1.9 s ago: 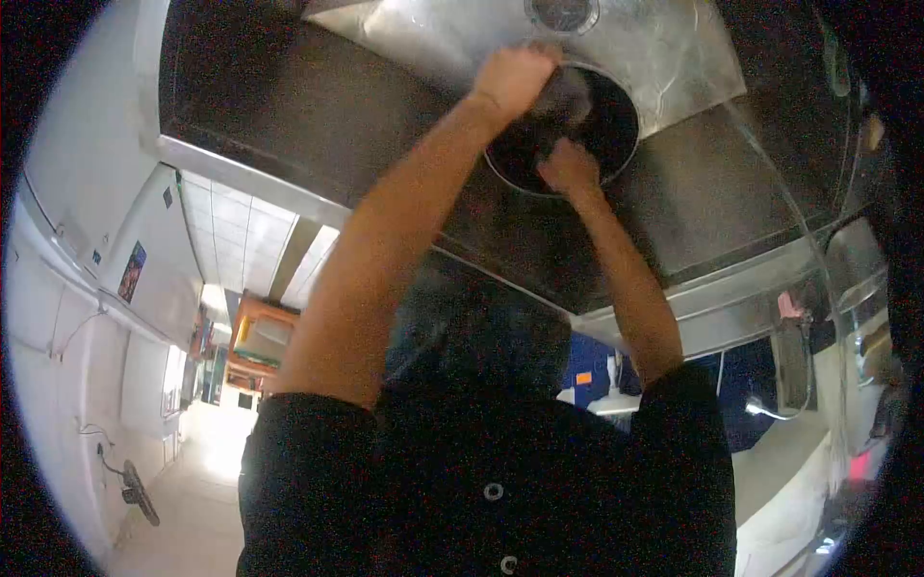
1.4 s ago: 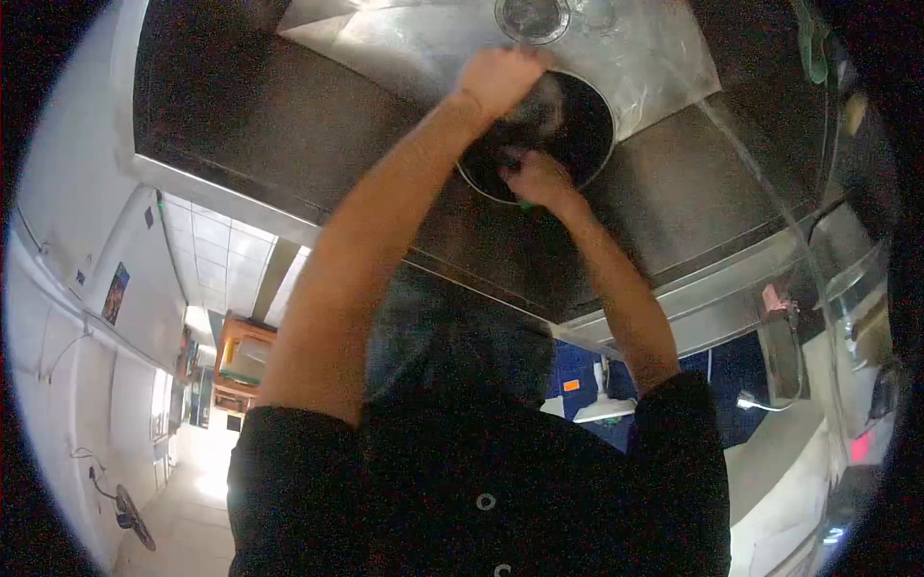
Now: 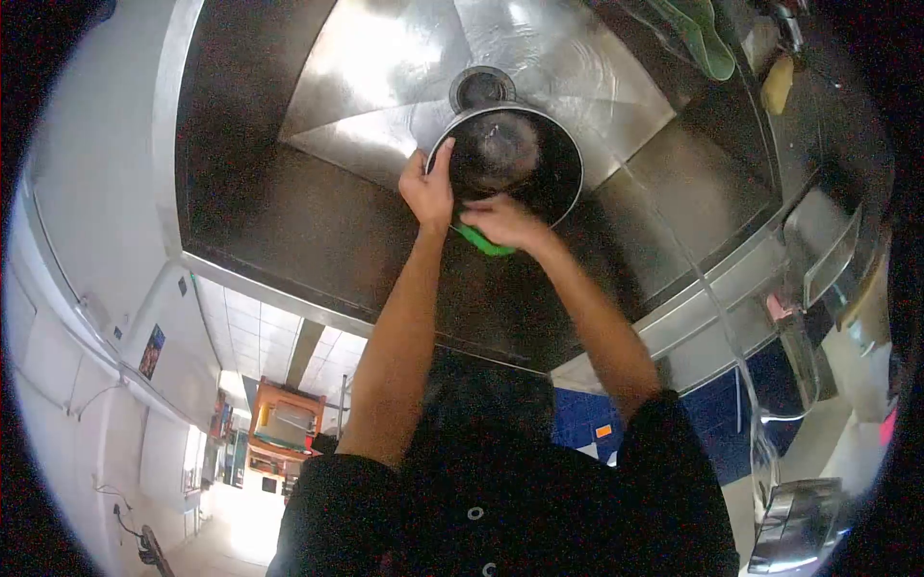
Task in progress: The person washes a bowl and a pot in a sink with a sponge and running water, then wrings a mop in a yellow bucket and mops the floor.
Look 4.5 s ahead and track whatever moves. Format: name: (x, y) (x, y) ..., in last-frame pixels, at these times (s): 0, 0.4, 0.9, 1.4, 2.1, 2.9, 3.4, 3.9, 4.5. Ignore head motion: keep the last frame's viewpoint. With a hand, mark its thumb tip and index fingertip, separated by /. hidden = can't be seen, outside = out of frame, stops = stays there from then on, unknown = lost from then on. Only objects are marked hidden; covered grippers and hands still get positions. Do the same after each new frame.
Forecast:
metal pot with dark interior: (507, 166) (504, 174) (492, 183) (491, 186) (490, 204) (482, 197) (483, 157) (468, 149) (464, 135)
green scrub brush with scouring pad: (487, 238) (463, 222) (438, 213) (446, 203) (454, 245) (439, 209) (429, 176) (429, 184) (438, 162)
left hand: (443, 140)/(433, 160) (451, 150)/(426, 179) (434, 144)/(414, 171) (446, 157)/(441, 154) (448, 166)/(437, 162) (438, 165)/(429, 161) (390, 144)/(420, 151) (377, 161)/(409, 157) (379, 155)/(413, 149)
right hand: (463, 218)/(462, 211) (451, 192)/(451, 189) (441, 184)/(436, 175) (444, 187)/(453, 169) (438, 208)/(447, 195) (435, 181)/(450, 172) (424, 143)/(439, 136) (413, 155)/(433, 136) (416, 153)/(434, 128)

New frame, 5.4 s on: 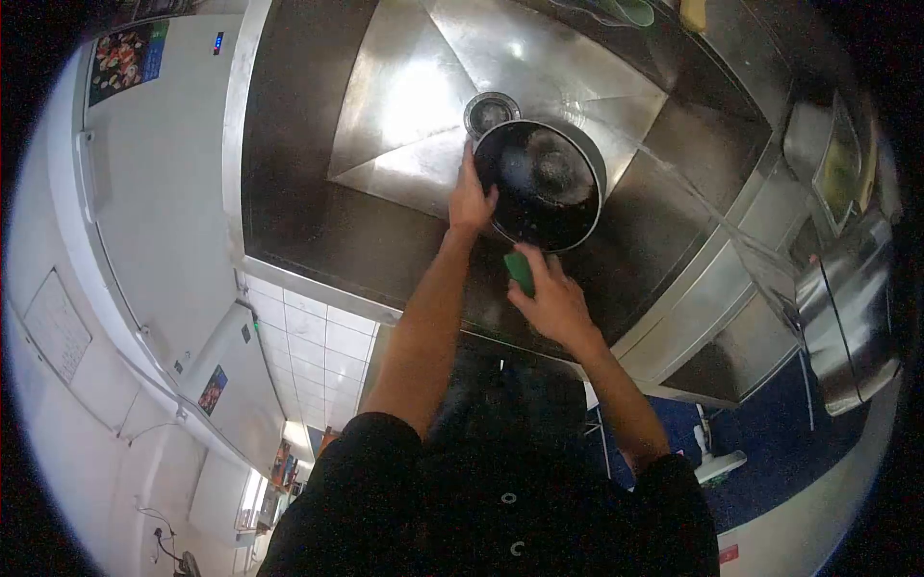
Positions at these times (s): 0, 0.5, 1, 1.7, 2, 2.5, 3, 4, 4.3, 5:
metal pot with dark interior: (541, 183) (538, 182) (539, 180) (542, 176) (541, 175) (562, 162) (563, 173) (562, 154) (557, 136) (559, 100)
green scrub brush with scouring pad: (521, 274) (548, 297) (535, 286) (540, 285) (538, 285) (545, 229) (560, 153) (567, 235) (522, 262) (543, 296)
left hand: (494, 186)/(467, 142) (504, 198)/(461, 154) (510, 198)/(461, 162) (508, 198)/(465, 163) (507, 194)/(466, 163) (495, 163)/(488, 146) (498, 159)/(496, 145) (506, 192)/(510, 180) (496, 171)/(508, 183) (501, 130)/(484, 106)
right hand: (517, 287)/(527, 245) (543, 292)/(561, 260) (530, 269)/(565, 251) (530, 270)/(564, 251) (527, 271)/(562, 248) (536, 225)/(558, 184) (553, 163)/(558, 146) (544, 239)/(586, 174) (493, 268)/(529, 194) (523, 296)/(558, 241)

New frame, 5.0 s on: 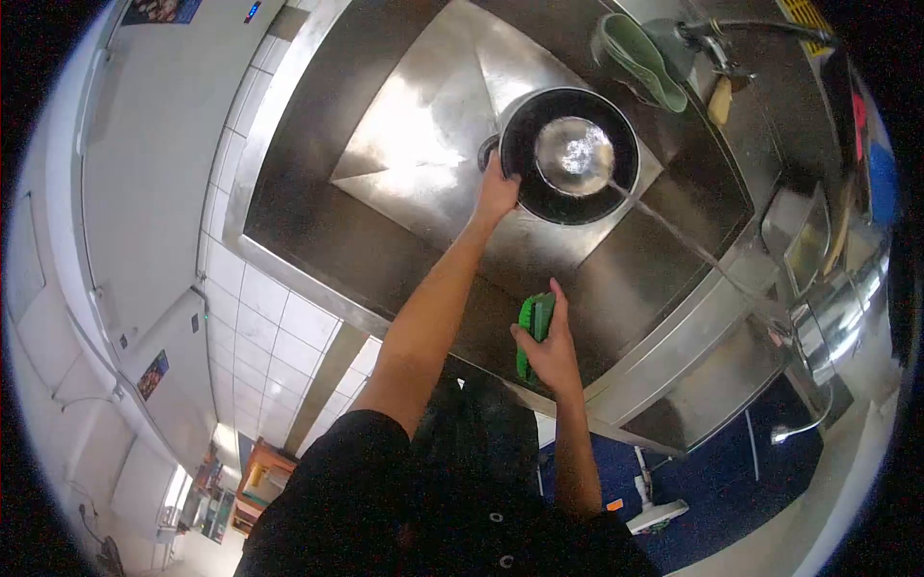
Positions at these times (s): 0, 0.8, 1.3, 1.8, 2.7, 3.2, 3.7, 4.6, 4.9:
metal pot with dark interior: (569, 156) (560, 125) stops
green scrub brush with scouring pad: (534, 332) (699, 347) (758, 149) (767, 124) stops
left hand: (516, 172)/(506, 146) (659, 163)/(671, 155) (638, 191)/(631, 189) (687, 149)/(705, 166) (745, 170)/(748, 183) (464, 247)/(464, 214) (450, 292)/(471, 246) (458, 461)/(466, 435) (349, 380)/(350, 360)
right hand: (520, 329)/(560, 282) (722, 355)/(735, 348) (780, 193)/(804, 184) (724, 179)/(709, 153) (595, 437)/(631, 397) (622, 364)/(611, 348) (647, 255)/(670, 261) (432, 478)/(446, 475) (269, 480)/(266, 468)

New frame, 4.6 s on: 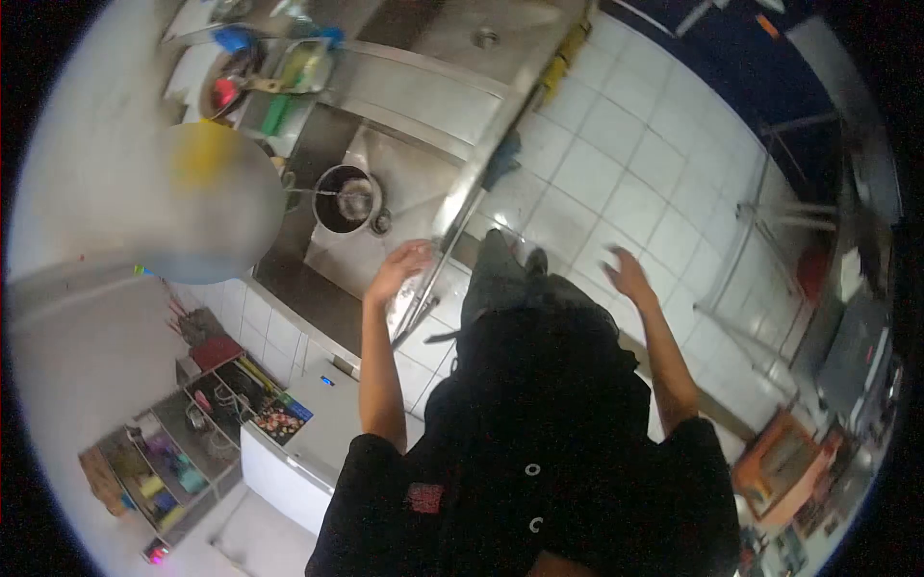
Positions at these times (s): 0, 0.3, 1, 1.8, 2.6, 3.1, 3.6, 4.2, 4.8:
yellow mop wringer with black handle: (206, 151) (206, 151) (206, 151) (206, 151) (206, 151) (206, 151) (206, 151) (220, 170) (197, 223)
left hand: (420, 252)/(426, 244) (452, 322)/(458, 321) (605, 306)/(597, 297) (667, 515)/(671, 510) (535, 467)/(536, 464) (340, 480)/(345, 476) (286, 424)/(287, 420) (240, 403)/(244, 400) (203, 346)/(211, 342)
right hand: (604, 264)/(611, 248) (642, 459)/(636, 456) (559, 440)/(558, 438) (562, 252)/(564, 248) (420, 409)/(418, 402) (315, 406)/(319, 400) (224, 367)/(222, 350) (183, 204)/(183, 198) (173, 250)/(175, 247)

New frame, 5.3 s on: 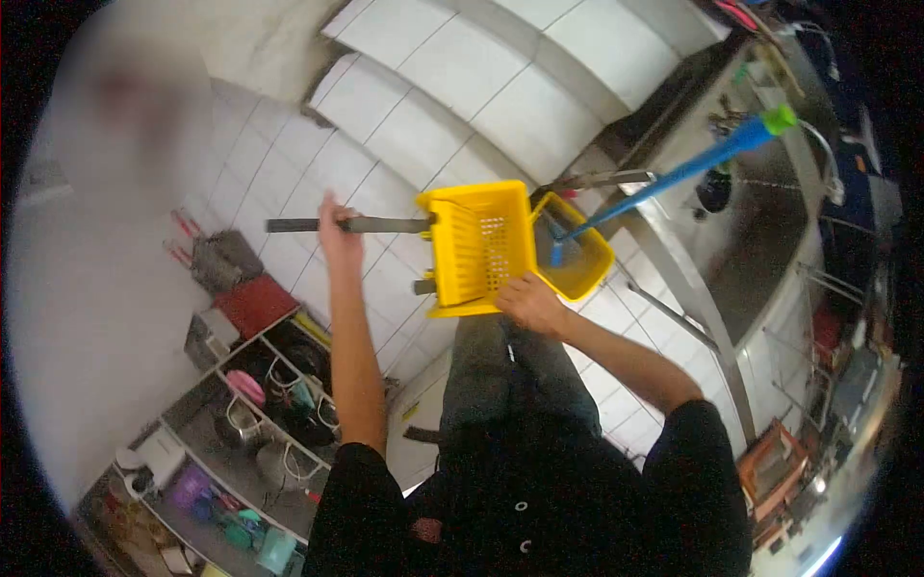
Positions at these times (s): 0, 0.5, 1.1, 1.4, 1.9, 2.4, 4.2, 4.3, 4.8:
yellow mop wringer with black handle: (476, 248) (550, 245) (554, 243) (554, 239) (549, 239) (547, 240) (542, 230) stops
mop with blue handle: (664, 182) (664, 182) (664, 182) (664, 182) (661, 271) (653, 315) (644, 306) (651, 311) (712, 364)
left hand: (328, 199)/(333, 210) (548, 195)/(541, 199) (563, 183)/(558, 183) (542, 164)/(542, 167) (543, 163)/(540, 167) (537, 158)/(534, 165) (516, 155)/(496, 149) (508, 171)/(499, 169) (412, 354)/(399, 344)
right hand: (507, 306)/(504, 301) (529, 291)/(530, 284) (536, 290)/(540, 281) (537, 274)/(541, 270) (642, 254)/(638, 257) (672, 312)/(664, 326) (658, 292)/(650, 309) (666, 295)/(653, 311) (743, 362)/(720, 377)

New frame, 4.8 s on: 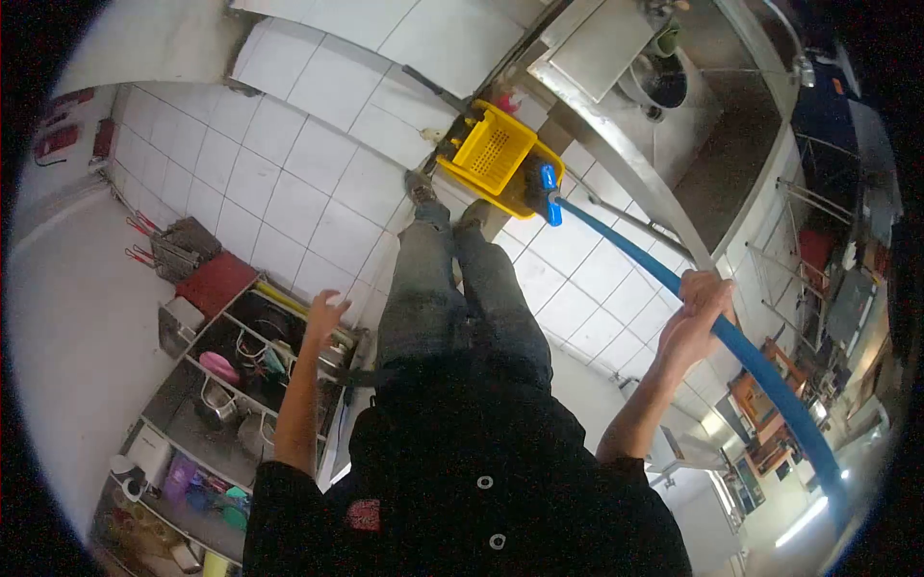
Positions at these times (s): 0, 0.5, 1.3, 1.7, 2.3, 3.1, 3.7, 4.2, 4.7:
mop with blue handle: (684, 288) (748, 374) (818, 377) hidden (827, 364) (729, 392) (724, 333) (665, 338) (645, 377)
left hand: (346, 303)/(334, 294) (354, 339)/(351, 330) (317, 320)/(314, 311) (323, 181)/(314, 133) (361, 326)/(350, 313) (284, 287)/(281, 277) (274, 289)/(271, 280) (269, 278)/(263, 268) (260, 286)/(253, 276)

